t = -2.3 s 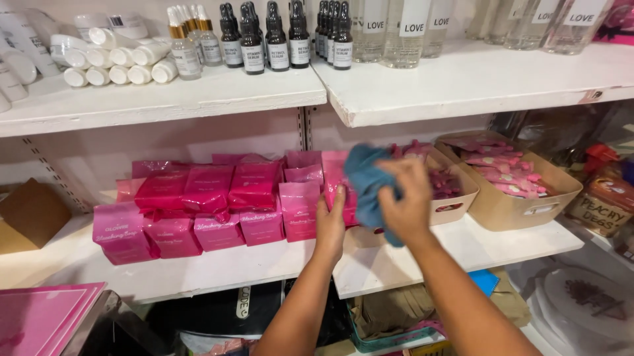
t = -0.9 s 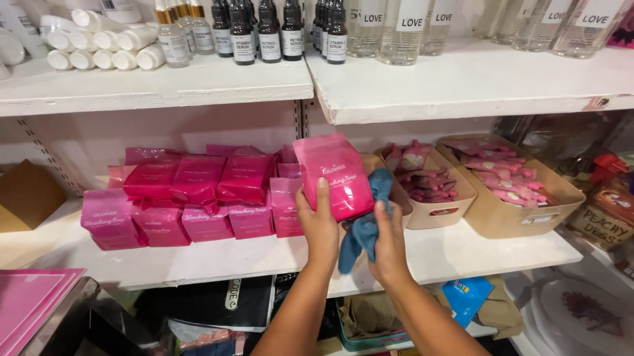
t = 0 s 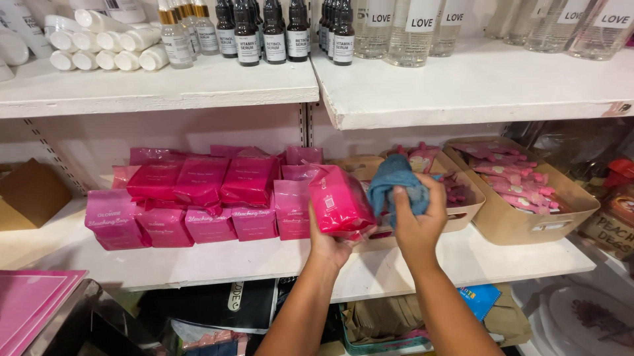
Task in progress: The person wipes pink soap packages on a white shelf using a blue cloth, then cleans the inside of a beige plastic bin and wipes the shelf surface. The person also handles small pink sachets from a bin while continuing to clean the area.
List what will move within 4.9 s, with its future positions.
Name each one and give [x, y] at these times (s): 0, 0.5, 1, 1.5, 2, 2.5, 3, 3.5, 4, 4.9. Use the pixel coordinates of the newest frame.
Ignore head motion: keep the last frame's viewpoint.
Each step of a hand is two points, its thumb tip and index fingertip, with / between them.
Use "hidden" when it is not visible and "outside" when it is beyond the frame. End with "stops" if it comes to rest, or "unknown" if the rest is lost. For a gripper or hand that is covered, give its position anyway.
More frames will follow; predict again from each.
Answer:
pink soap package: [341, 203] [340, 187] [359, 215] [368, 211] [358, 205] [352, 167] [335, 182] [335, 189] [324, 183] [316, 187]
blue cloth: [396, 185] [361, 193] [389, 198] [406, 198] [371, 181] [363, 187] [396, 195] [384, 185] [380, 211] [388, 202]
left hand: [308, 193]/[345, 188] [332, 192]/[350, 186] [360, 211]/[358, 192] [373, 216]/[356, 186] [375, 213]/[346, 171] [365, 195]/[328, 172] [306, 176]/[330, 164] [306, 182]/[339, 175] [301, 181]/[318, 175] [287, 186]/[283, 178]
right hand: [399, 188]/[411, 177] [349, 211]/[358, 196] [379, 186]/[381, 176] [412, 169]/[406, 164] [363, 188]/[372, 175] [355, 202]/[367, 189] [399, 194]/[408, 187] [376, 197]/[387, 185] [375, 189]/[376, 181] [316, 206]/[326, 185]

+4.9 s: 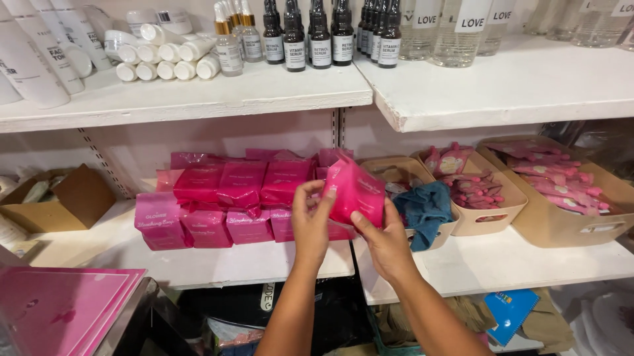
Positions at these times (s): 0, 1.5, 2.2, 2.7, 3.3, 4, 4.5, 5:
pink soap package: [354, 193] [334, 176] [333, 175] [330, 177] stops
blue cloth: [426, 210] [426, 210] [426, 210] [426, 210] [414, 225] [422, 227] [422, 227] [425, 240]
beige plastic bin: [404, 198] [404, 198] [404, 198] [393, 206] [394, 200] [404, 201] [401, 200] [398, 208]
left hand: [331, 193]/[325, 184] [326, 185]/[311, 167] [322, 193]/[311, 170] [354, 213]/[340, 180] [410, 218]/[401, 208] [409, 213]/[404, 206] [407, 218]/[402, 210] [411, 230]/[405, 215]
right hand: [359, 213]/[367, 192] [328, 198]/[339, 168] [327, 197]/[337, 167] [371, 203]/[379, 170] [415, 222]/[413, 201] [428, 220]/[425, 205] [431, 219]/[425, 208] [424, 224]/[423, 208]

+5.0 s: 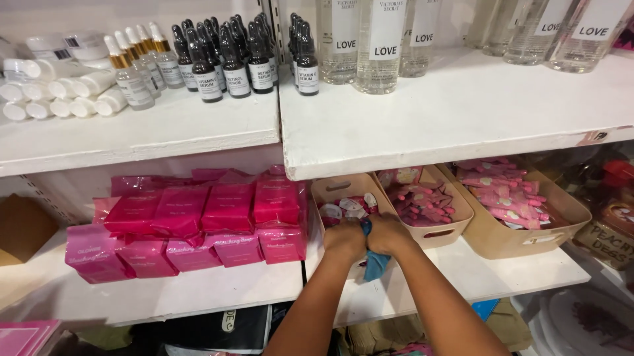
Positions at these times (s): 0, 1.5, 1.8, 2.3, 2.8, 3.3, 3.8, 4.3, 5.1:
blue cloth: [372, 252] [384, 225] [374, 231] [397, 222] [381, 252] [380, 251] [430, 229] [456, 207] [451, 194]
beige plastic bin: [351, 218] [376, 213] [363, 216] [358, 225] [363, 231] [382, 215] [401, 196] [431, 177] [442, 172]
bunch of small pink and white sachets: [348, 208] [348, 208] [348, 208] [348, 208] [349, 222] [355, 202] hidden hidden hidden
left hand: [359, 243]/[355, 227] [366, 220]/[364, 202] [337, 227]/[325, 207] [328, 240]/[327, 215] [330, 252]/[321, 227] [351, 235]/[331, 202] [411, 191]/[394, 173] [440, 197]/[393, 177] [443, 208]/[430, 171]
right hand: [370, 236]/[371, 218] [381, 218]/[384, 207] [372, 225]/[381, 206] [412, 207]/[405, 193] [364, 280]/[352, 261] [388, 264]/[374, 254] [415, 228]/[414, 208] [447, 190]/[442, 176] [474, 173]/[461, 175]

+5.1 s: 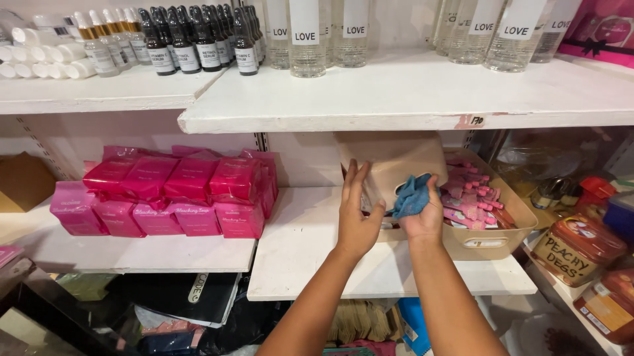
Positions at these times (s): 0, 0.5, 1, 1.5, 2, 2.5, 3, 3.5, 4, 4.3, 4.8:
blue cloth: [411, 197] [414, 199] [374, 220] [322, 235] [381, 218] [413, 232] [443, 258] [433, 272] [390, 252] [379, 253] [319, 254]
beige plastic bin: [391, 168] [391, 168] [378, 180] [362, 187] [346, 222] [382, 226] [413, 240] [421, 256] [376, 238] [375, 239] [372, 254]
left hand: [380, 203]/[368, 162] [358, 199]/[345, 182] [313, 196]/[324, 185] [318, 206]/[304, 195] [279, 213]/[300, 211] [326, 239]/[303, 215] [356, 243]/[336, 224] [360, 254]/[339, 220] [313, 232]/[306, 199] [312, 230]/[307, 198] [307, 238]/[307, 203]
right hand: [436, 178]/[424, 179] [431, 175]/[419, 180] [364, 207]/[373, 191] [320, 244]/[313, 216] [390, 216]/[402, 211] [422, 232]/[447, 218] [445, 255]/[485, 230] [421, 295]/[433, 255] [379, 277]/[395, 240] [388, 258]/[399, 233] [320, 277]/[321, 250]

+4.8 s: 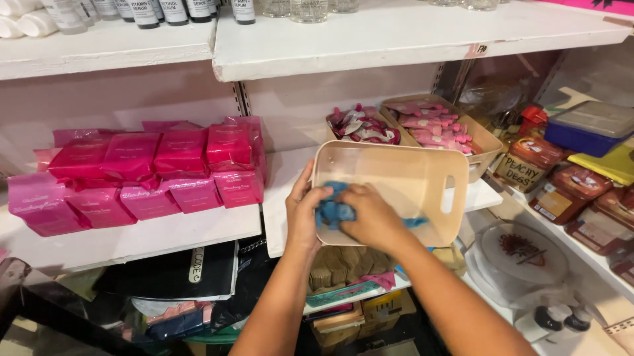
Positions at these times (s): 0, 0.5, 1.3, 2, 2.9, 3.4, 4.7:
blue cloth: [337, 206] [337, 164] [340, 176] [403, 155] [432, 173] [430, 206] [390, 160]
beige plastic bin: [388, 195] [398, 189] [399, 183] [389, 175] [364, 163] [370, 148] [352, 186]
left hand: [326, 192]/[315, 161] [332, 188]/[320, 158] [334, 182]/[332, 165] [331, 178]/[324, 154] [330, 192]/[289, 147] [291, 177]/[317, 171] [296, 170]/[315, 175]
right hand: [342, 226]/[337, 202] [331, 193]/[332, 157] [342, 161]/[353, 143] [410, 173]/[411, 157] [447, 102]/[417, 98] [442, 155]/[416, 130] [380, 152]/[377, 151]

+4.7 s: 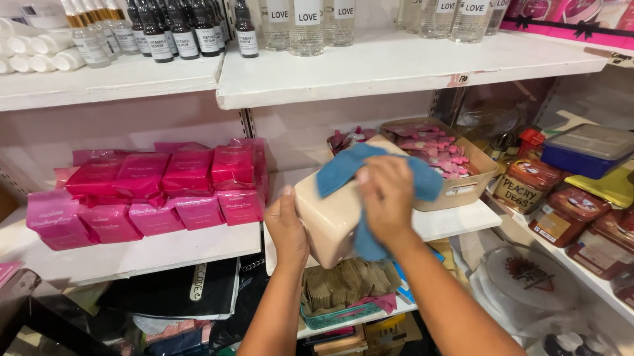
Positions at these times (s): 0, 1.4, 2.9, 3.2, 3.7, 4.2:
blue cloth: [371, 183] [346, 215] [328, 232] [318, 234] [273, 223] [238, 214]
beige plastic bin: [342, 208] [292, 167] [276, 168] [237, 186] [170, 155] [140, 139]
left hand: [289, 192]/[308, 197] [263, 198]/[282, 185] [290, 221]/[263, 215] [251, 235]/[213, 225] [146, 175]/[118, 160] [167, 169]/[88, 157]
right hand: [361, 176]/[361, 175] [334, 230]/[339, 206] [348, 185]/[344, 177] [328, 168]/[306, 169] [287, 169]/[284, 161] [226, 166]/[241, 150]

